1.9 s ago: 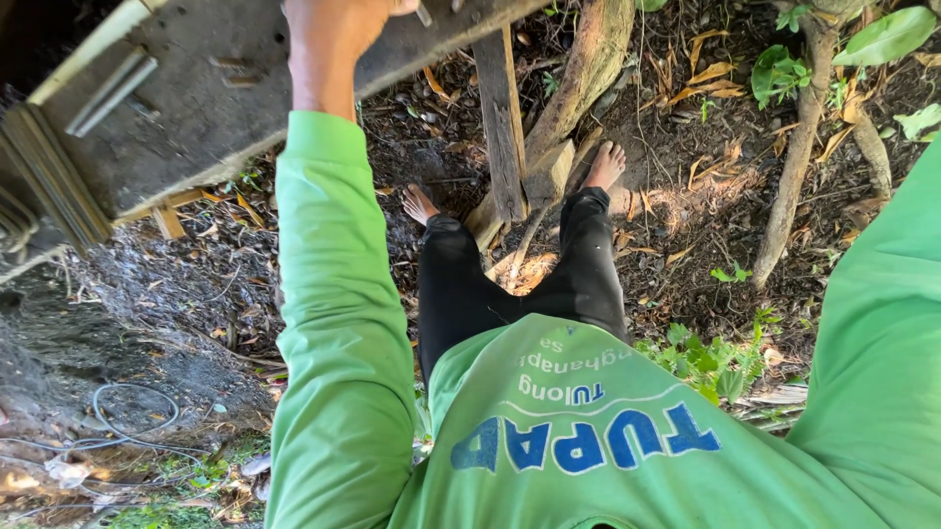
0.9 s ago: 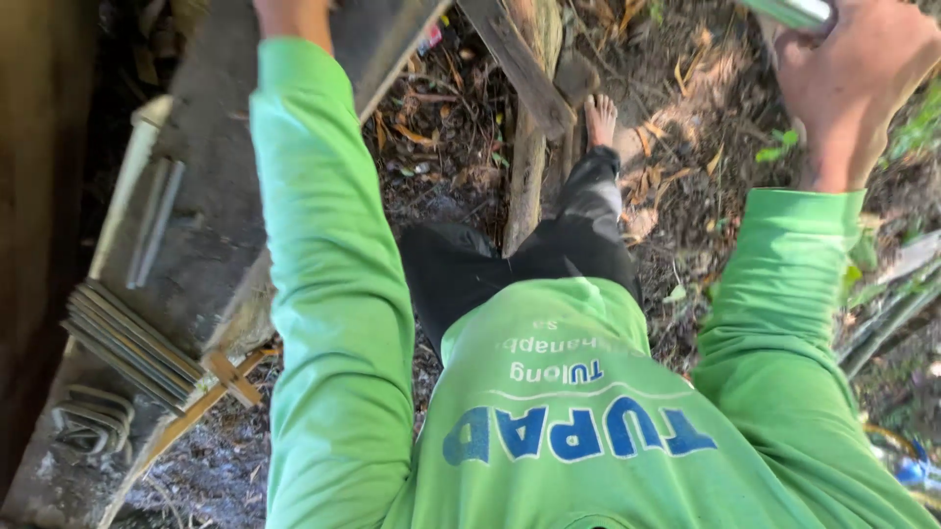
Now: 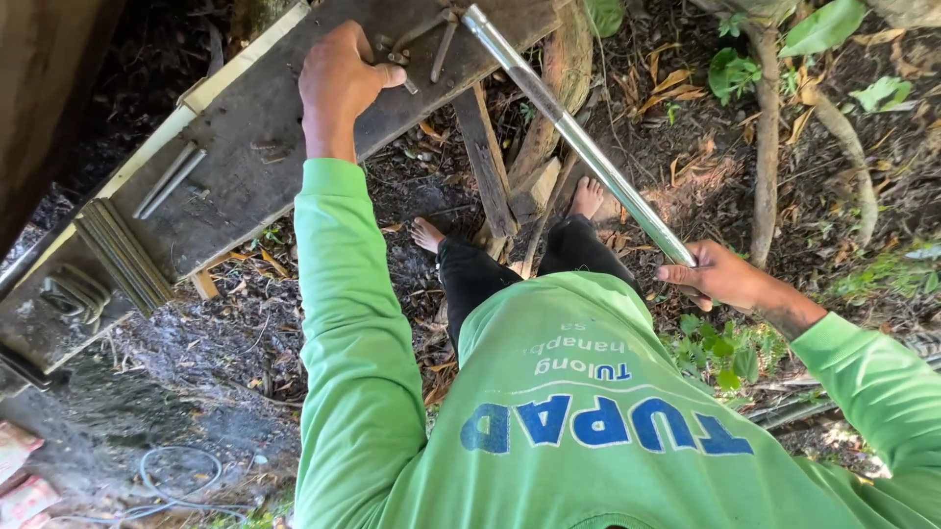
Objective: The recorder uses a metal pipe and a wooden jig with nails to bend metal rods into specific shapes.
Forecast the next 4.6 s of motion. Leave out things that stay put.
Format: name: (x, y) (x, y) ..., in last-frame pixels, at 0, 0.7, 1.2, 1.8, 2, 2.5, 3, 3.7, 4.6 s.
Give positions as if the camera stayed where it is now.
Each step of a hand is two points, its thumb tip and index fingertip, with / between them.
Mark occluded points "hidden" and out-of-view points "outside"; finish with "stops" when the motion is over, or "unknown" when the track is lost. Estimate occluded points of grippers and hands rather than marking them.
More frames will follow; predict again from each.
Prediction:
shiny metal pipe: (581, 147) (616, 157) (653, 165) (677, 122) (689, 152) (663, 117) (663, 97) (680, 110) (584, 207)
bent metal rod: (419, 32) (538, 20) stops
left hand: (400, 74)/(361, 59) (734, 273)/(706, 264) (636, 345)/(619, 327) (759, 288)/(757, 275) (725, 181)/(708, 151) (724, 164)/(706, 156) (740, 153)/(724, 167) (770, 190)/(755, 200) (606, 236)/(609, 217)
right hand: (661, 277)/(672, 288) (680, 286)/(688, 296) (598, 340)/(599, 345) (705, 316)/(704, 317) (739, 318)/(747, 318) (715, 251)/(721, 240) (710, 231)/(717, 211) (737, 274)/(745, 272) (551, 95)/(555, 91)

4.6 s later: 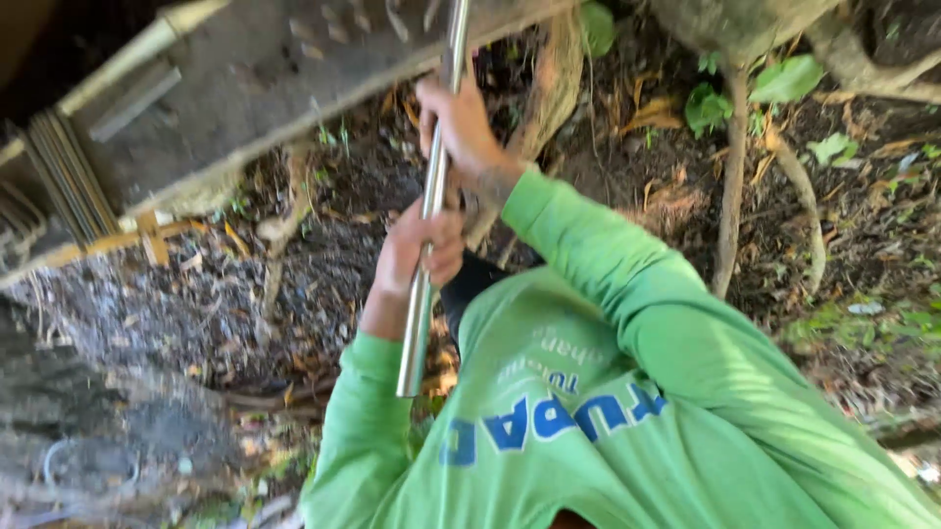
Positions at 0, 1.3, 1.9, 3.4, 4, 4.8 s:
shiny metal pipe: (435, 184) (378, 127) (370, 142) (423, 251) (346, 293) (313, 347)
bent metal rod: (397, 22) (397, 22) (397, 22) hidden hidden (42, 297)
left hand: (442, 207)/(449, 192) (380, 152)/(360, 155) (368, 156)/(345, 159) (424, 271)/(411, 278) (376, 334)/(379, 338) (328, 361)/(346, 370)
right hand: (419, 79)/(427, 79) (417, 65)/(418, 79) (551, 67)/(549, 70) unknown

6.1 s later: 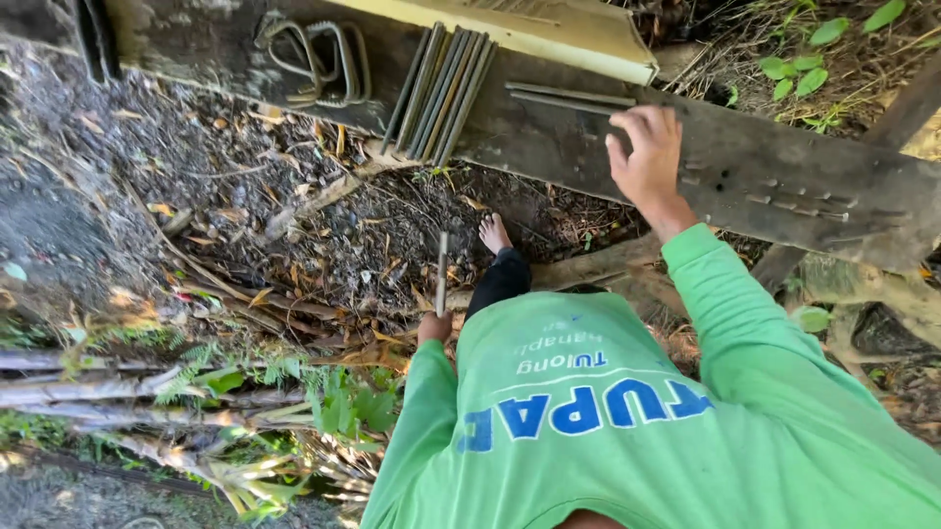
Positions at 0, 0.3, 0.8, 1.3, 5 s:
shiny metal pipe: (441, 276) (469, 307) (475, 315) hidden (815, 343)
short metal rod: (570, 103) (576, 137) (623, 153) (858, 213) hidden
left hand: (451, 311)/(439, 318) (472, 336)/(456, 342) (494, 349)/(479, 357) (566, 400)/(555, 410) (774, 409)/(747, 381)
right hand: (607, 142)/(612, 125) (614, 155)/(622, 132) (668, 178)/(669, 171) (933, 232)/(928, 225) unknown

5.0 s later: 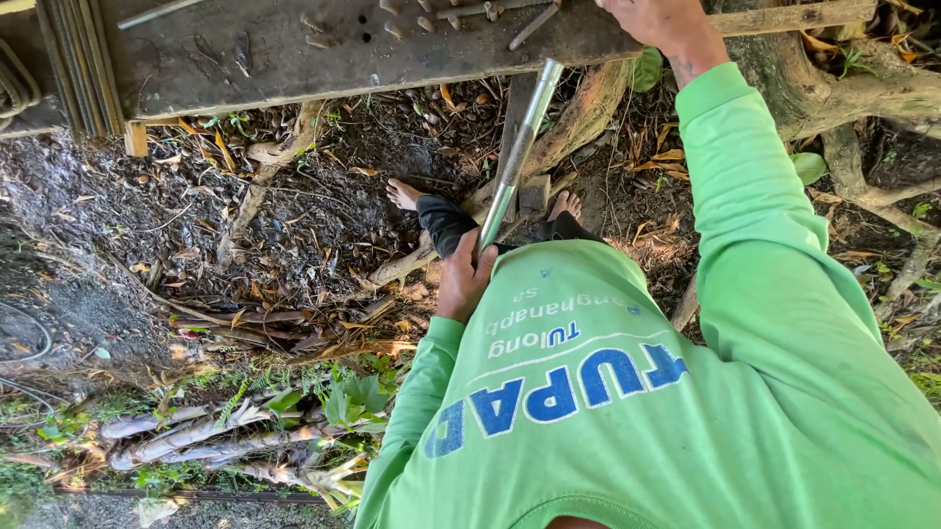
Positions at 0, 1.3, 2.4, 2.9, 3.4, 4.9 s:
shiny metal pipe: (518, 159) (807, 108) (801, 24) (766, 15) (730, 7) hidden
left hand: (493, 245)/(483, 229) (563, 14)/outside outside outside (575, 1)/outside unknown

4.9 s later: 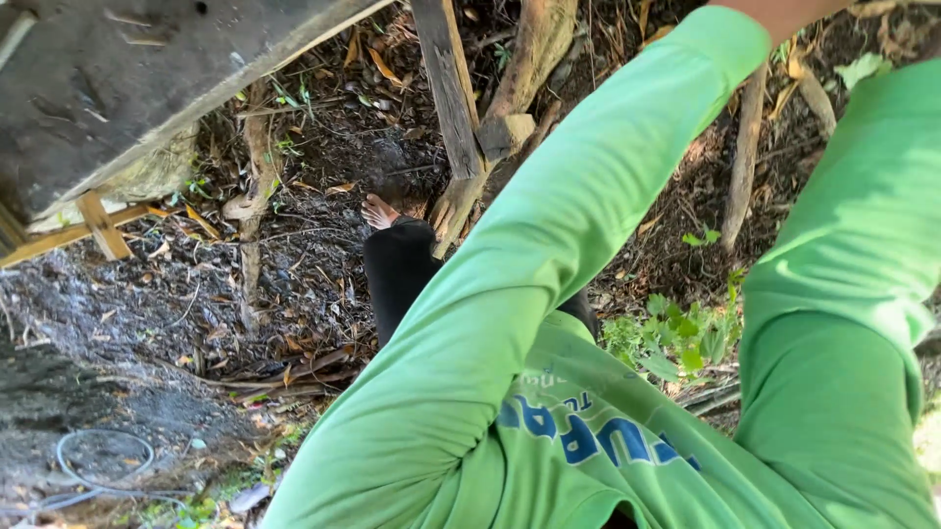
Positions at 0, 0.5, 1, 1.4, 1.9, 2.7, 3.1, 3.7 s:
shiny metal pipe: hidden (720, 14) (614, 14) (608, 23) (580, 36) (586, 56) (579, 35) (563, 55)

